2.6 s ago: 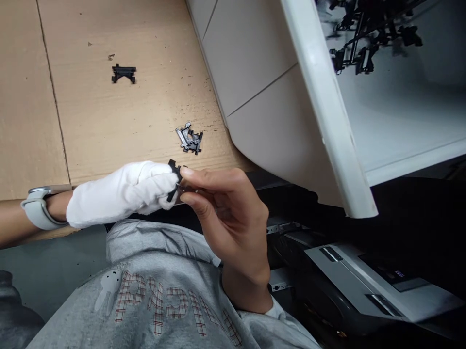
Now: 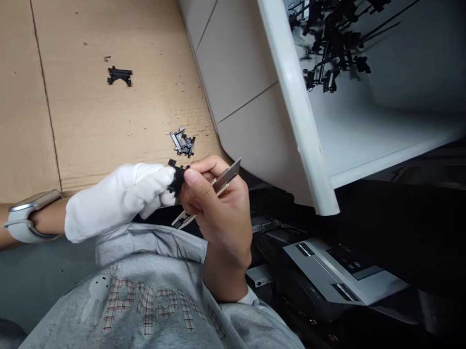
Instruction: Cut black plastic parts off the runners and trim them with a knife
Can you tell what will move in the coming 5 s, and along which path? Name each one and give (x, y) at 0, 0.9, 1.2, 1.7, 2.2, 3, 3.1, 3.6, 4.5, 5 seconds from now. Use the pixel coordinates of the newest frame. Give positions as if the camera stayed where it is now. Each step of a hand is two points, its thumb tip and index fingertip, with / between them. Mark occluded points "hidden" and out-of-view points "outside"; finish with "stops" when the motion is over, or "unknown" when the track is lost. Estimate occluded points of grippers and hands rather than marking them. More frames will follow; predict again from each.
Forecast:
utility knife: (211, 191) (202, 192) (201, 193) (214, 184) (204, 111) (197, 149) (195, 147) (194, 156) (181, 186) (180, 190)
black plastic part: (178, 177) (178, 170) (178, 168) (185, 158) (117, 73) stops
black plastic part: (179, 142) (179, 142) (179, 142) (179, 142) (179, 142) (179, 142) (165, 145) (146, 163) hidden hidden
left hand: (176, 181)/(151, 201) (168, 172)/(146, 191) (167, 170)/(137, 188) (162, 175)/(147, 200) (162, 185)/(159, 202) (147, 147)/(159, 134) (149, 147)/(160, 135) (150, 143)/(154, 154) (179, 173)/(162, 194) (172, 174)/(150, 198)
right hand: (177, 164)/(186, 182) (155, 187)/(181, 176) (158, 186)/(180, 177) (168, 158)/(190, 169) (164, 126)/(166, 113) (182, 153)/(174, 148) (175, 153)/(172, 149) (177, 160)/(168, 168) (179, 192)/(167, 149) (166, 200)/(165, 165)

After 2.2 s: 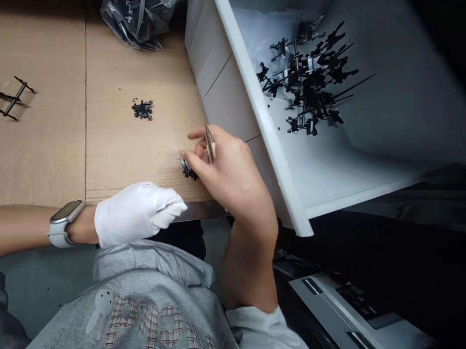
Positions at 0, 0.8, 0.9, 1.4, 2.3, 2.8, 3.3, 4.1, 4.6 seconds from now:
utility knife: (210, 145) (202, 173) (201, 172) (201, 180) (193, 205) (190, 208) stops
black plastic part: (186, 168) (186, 168) (184, 167) (174, 179) (183, 191) (179, 195) (177, 200) stops
left hand: (172, 202)/(167, 218) (159, 168)/(170, 158) (161, 168)/(170, 158) (163, 165)/(165, 174) (190, 194)/(174, 210) (185, 194)/(163, 212) (176, 210)/(157, 218) (178, 200)/(155, 217) (177, 201)/(157, 218)
right hand: (177, 153)/(179, 144) (189, 176)/(182, 171) (183, 175)/(181, 172) (186, 182)/(178, 188) (189, 209)/(186, 177) (176, 216)/(180, 187) (178, 210)/(177, 191) (174, 209)/(174, 198) (169, 211)/(174, 194)

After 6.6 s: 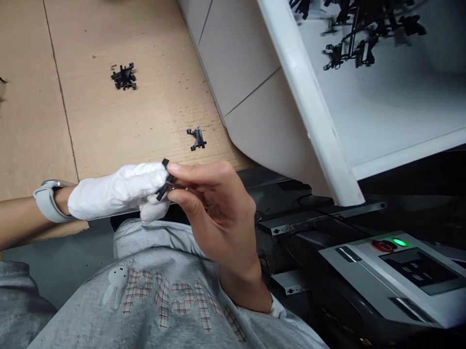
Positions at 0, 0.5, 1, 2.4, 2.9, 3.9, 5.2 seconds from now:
utility knife: (180, 186) (183, 187) (180, 187) (197, 187) (187, 193) (178, 187) (188, 196)
black plastic part: (167, 179) (168, 180) (168, 178) (173, 172) (172, 169) (174, 172) (178, 179)
left hand: (170, 177)/(142, 205) (171, 182)/(140, 208) (176, 178)/(145, 203) (184, 170)/(150, 200) (179, 176)/(154, 185) (174, 173)/(156, 189) (171, 181)/(153, 202)
right hand: (160, 195)/(162, 177) (164, 199)/(162, 177) (167, 192)/(159, 169) (173, 177)/(173, 151) (166, 172)/(170, 158) (177, 194)/(172, 163) (177, 181)/(169, 178)

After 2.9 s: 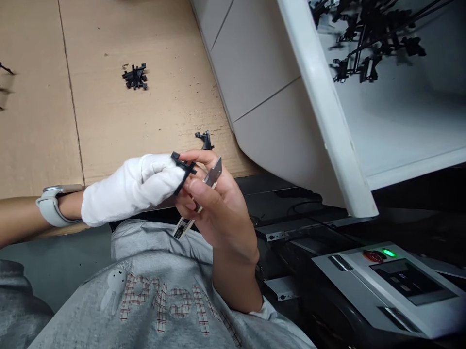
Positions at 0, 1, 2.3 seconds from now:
utility knife: (199, 197) (192, 190) (199, 200)
black plastic part: (184, 172) (184, 175) (188, 182)
left hand: (190, 179)/(164, 187) (185, 176)/(165, 190) (180, 183)/(161, 204)
right hand: (180, 174)/(182, 160) (189, 197)/(190, 166) (189, 184)/(179, 180)

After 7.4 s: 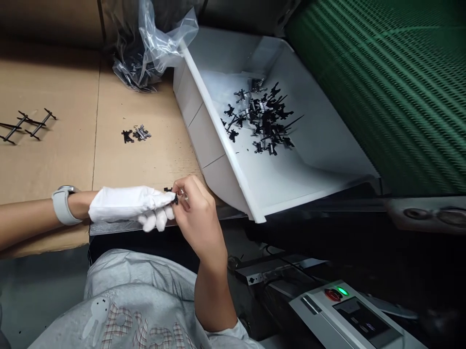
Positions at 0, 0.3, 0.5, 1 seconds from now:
utility knife: (185, 198) (189, 204) (190, 222) (181, 221)
black plastic part: (173, 195) (173, 195) (173, 202) (171, 211)
left hand: (184, 198)/(157, 220) (181, 199)/(153, 214) (179, 207)/(151, 224) (173, 221)/(151, 237)
right hand: (179, 198)/(172, 196) (175, 203)/(179, 181) (178, 219)/(182, 182) (169, 227)/(172, 202)

